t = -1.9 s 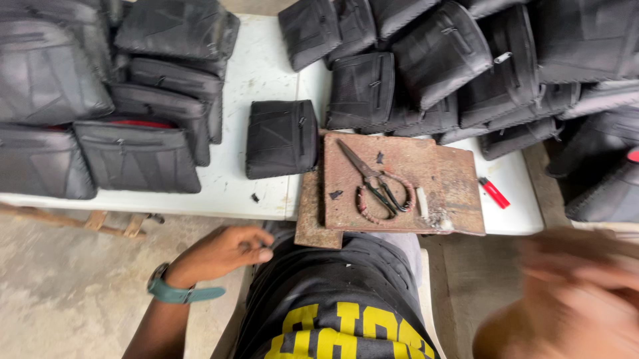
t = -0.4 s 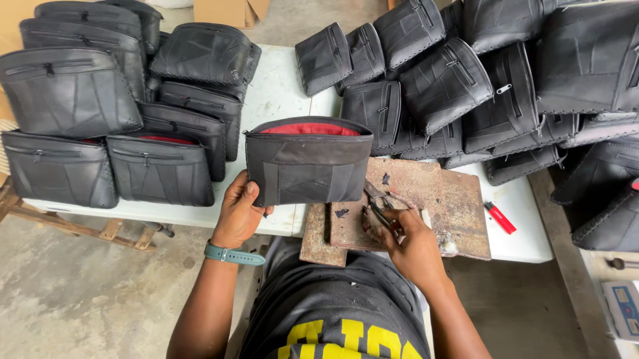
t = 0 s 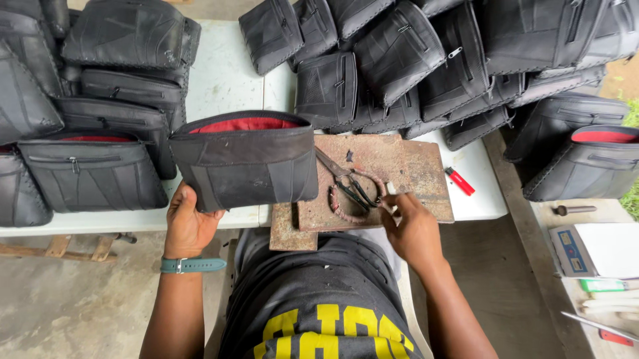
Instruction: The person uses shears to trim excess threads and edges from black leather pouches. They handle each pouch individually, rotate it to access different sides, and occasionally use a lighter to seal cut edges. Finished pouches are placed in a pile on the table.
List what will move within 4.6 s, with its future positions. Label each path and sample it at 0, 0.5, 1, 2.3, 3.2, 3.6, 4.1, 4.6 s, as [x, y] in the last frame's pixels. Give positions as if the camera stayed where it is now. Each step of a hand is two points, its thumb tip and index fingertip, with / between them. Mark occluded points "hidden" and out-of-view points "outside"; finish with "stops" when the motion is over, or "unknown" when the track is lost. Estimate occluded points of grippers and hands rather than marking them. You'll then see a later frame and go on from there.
black leather pouch with red lining: [247, 162] [262, 168] [278, 176] [297, 234] [309, 235] [296, 240] [295, 256] [298, 260]
metal shears with wrapped handles: [343, 179] [343, 179] [343, 179] [376, 175] [379, 183] [358, 180] [348, 189] [355, 194]
small white candle stub: [392, 193] [397, 187] hidden [473, 186] stops
left hand: [186, 189]/[203, 176] [196, 192]/[217, 180] [214, 192]/[229, 177] [318, 168]/[316, 158] [303, 217]/[296, 188] [308, 208]/[321, 183] [315, 206]/[310, 196] [310, 206]/[301, 206]
right hand: [384, 209]/[388, 204] [390, 198]/[393, 179] [440, 175]/[452, 164] [351, 209]/[364, 189] [349, 224]/[356, 193] [329, 222]/[332, 193] [330, 227]/[334, 207] [335, 236]/[336, 206]

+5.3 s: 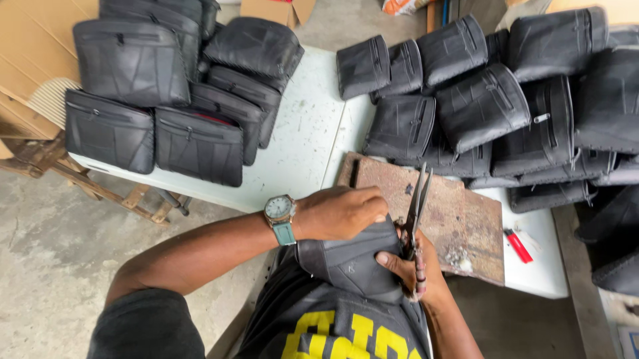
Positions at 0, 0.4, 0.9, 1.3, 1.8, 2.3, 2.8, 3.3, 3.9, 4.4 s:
black leather pouch with red lining: [351, 257] [355, 249] [356, 243] [354, 244] [358, 249] [358, 251] [357, 253] [355, 253] [376, 219] [383, 257]
metal shears with wrapped handles: [413, 229] [444, 228] [385, 232] [463, 237] [418, 291] [429, 290] [435, 286] [439, 275] [479, 249] [441, 235]
left hand: [378, 220]/[376, 213] [374, 247]/[394, 206] [371, 231]/[392, 197] [365, 240]/[392, 200] [388, 253]/[405, 213] [395, 253]/[408, 217] [385, 262]/[404, 225] [382, 261]/[405, 227] [366, 211]/[364, 179] [387, 252]/[405, 227]
right hand: [377, 255]/[390, 230] [398, 237]/[427, 223] [386, 210]/[404, 210] [440, 259]/[432, 256] [436, 305]/[423, 327] [440, 307]/[440, 327] [468, 302]/[449, 321] [473, 286]/[461, 307] [466, 294]/[449, 261] [412, 263]/[416, 232]

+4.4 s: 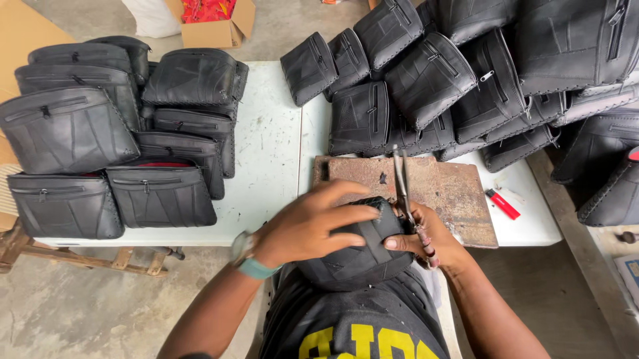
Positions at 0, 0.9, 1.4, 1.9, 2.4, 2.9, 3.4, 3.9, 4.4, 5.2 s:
black leather pouch with red lining: [354, 247] [337, 255] [329, 256] [332, 261] [333, 263] [337, 266] [333, 262] [334, 263] [337, 265] [340, 268]
metal shears with wrapped handles: [407, 209] [380, 207] [413, 277] [408, 276] [417, 273] [418, 267] [408, 279] [408, 282] [421, 278] [423, 262]
left hand: [353, 243]/[361, 214] [358, 210]/[356, 202] [353, 257]/[367, 207] [364, 255]/[373, 217] [366, 256]/[372, 218] [366, 263]/[379, 226] [361, 260]/[373, 218] [361, 257]/[370, 219] [363, 265]/[373, 226] [367, 264]/[376, 231]
right hand: [386, 245]/[385, 213] [366, 235]/[366, 216] [443, 281]/[418, 303] [437, 280]/[426, 311] [437, 284]/[430, 290] [454, 273]/[442, 298] [447, 272]/[430, 314] [442, 285]/[430, 322] [457, 279]/[443, 313] [448, 276]/[447, 284]

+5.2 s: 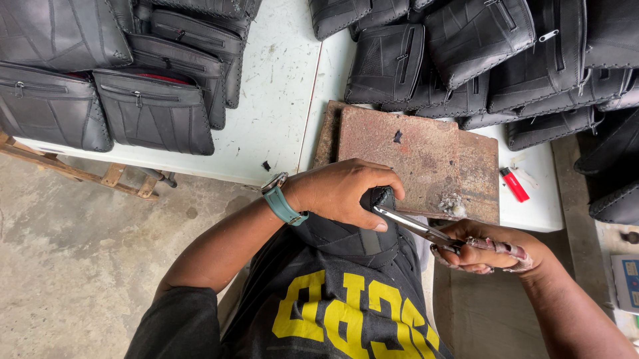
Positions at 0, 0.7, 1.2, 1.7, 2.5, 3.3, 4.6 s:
black leather pouch with red lining: [349, 231] [358, 182] [362, 175] [388, 177] [378, 197] [381, 205] [345, 211]
metal shears with wrapped handles: [439, 238] [479, 194] [451, 148] [492, 147] [483, 170] [487, 223] [418, 241]
left hand: [381, 233]/[397, 199] [343, 166]/[343, 129] [309, 109]/[332, 110] [339, 129]/[354, 100] [377, 166]/[399, 104] [386, 185]/[400, 147] [373, 210]/[396, 161]
right hand: [468, 259]/[459, 264] [467, 249]/[444, 211] [408, 171]/[421, 170] [453, 178]/[452, 166] [426, 193]/[448, 181] [441, 231]/[454, 233] [441, 254]/[425, 275]

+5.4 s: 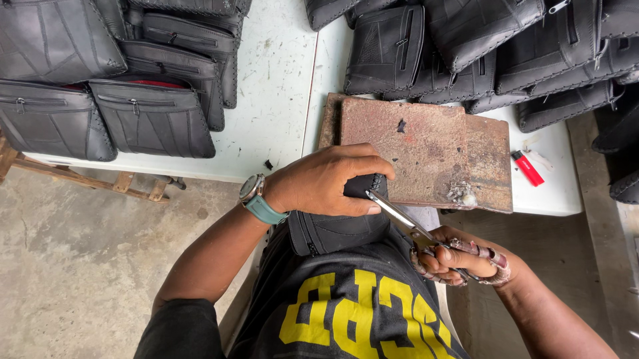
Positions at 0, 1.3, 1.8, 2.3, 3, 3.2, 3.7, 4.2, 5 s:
black leather pouch with red lining: [339, 219] [340, 223] [366, 178] [367, 188] [370, 208] [373, 213] [373, 215] [375, 218] [379, 224]
metal shears with wrapped handles: [422, 237] [444, 233] [490, 192] [441, 167] [482, 213] [441, 242] [440, 235] [445, 237] [469, 234]
left hand: [373, 214]/[390, 178] [373, 227]/[391, 183] [339, 167]/[330, 130] [351, 191]/[365, 150] [397, 173]/[402, 159] [389, 207]/[412, 159] [401, 205]/[424, 163] [404, 203]/[427, 163] [408, 222]/[432, 182]
right hand: [446, 255]/[440, 270] [468, 268]/[465, 254] [467, 241]/[446, 201] [396, 200]/[404, 175] [473, 236]/[452, 233] [473, 261]/[445, 277] [473, 252]/[453, 275] [463, 260]/[462, 275] [517, 245]/[492, 272]

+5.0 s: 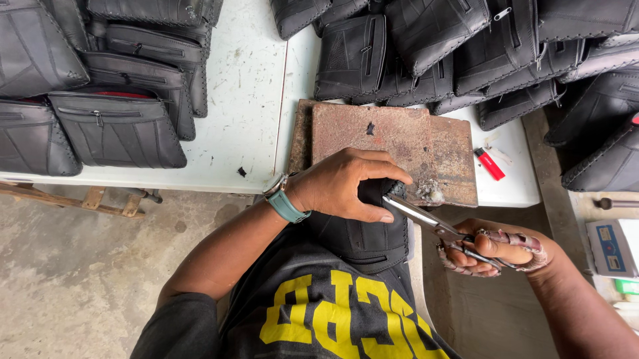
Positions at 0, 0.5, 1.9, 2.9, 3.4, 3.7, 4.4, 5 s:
black leather pouch with red lining: [359, 225] [362, 224] [370, 224] [360, 214] [349, 225] [352, 224] [370, 241] [375, 248]
metal shears with wrapped handles: [445, 231] [462, 244] [417, 184] [404, 149] [362, 189] [393, 181] [433, 266] [431, 262]
left hand: [387, 222]/[408, 182] [388, 221]/[408, 175] [409, 246]/[382, 149] [354, 166]/[349, 179] [353, 171]/[358, 157] [362, 169]/[367, 155] [391, 196]/[399, 181] [405, 200]/[411, 191]
right hand: [488, 239]/[468, 266] [485, 281]/[478, 272] [400, 211]/[409, 197] [374, 190]/[388, 178] [370, 196]/[379, 181] [371, 193]/[391, 181] [450, 281]/[450, 302] [443, 275]/[432, 269]

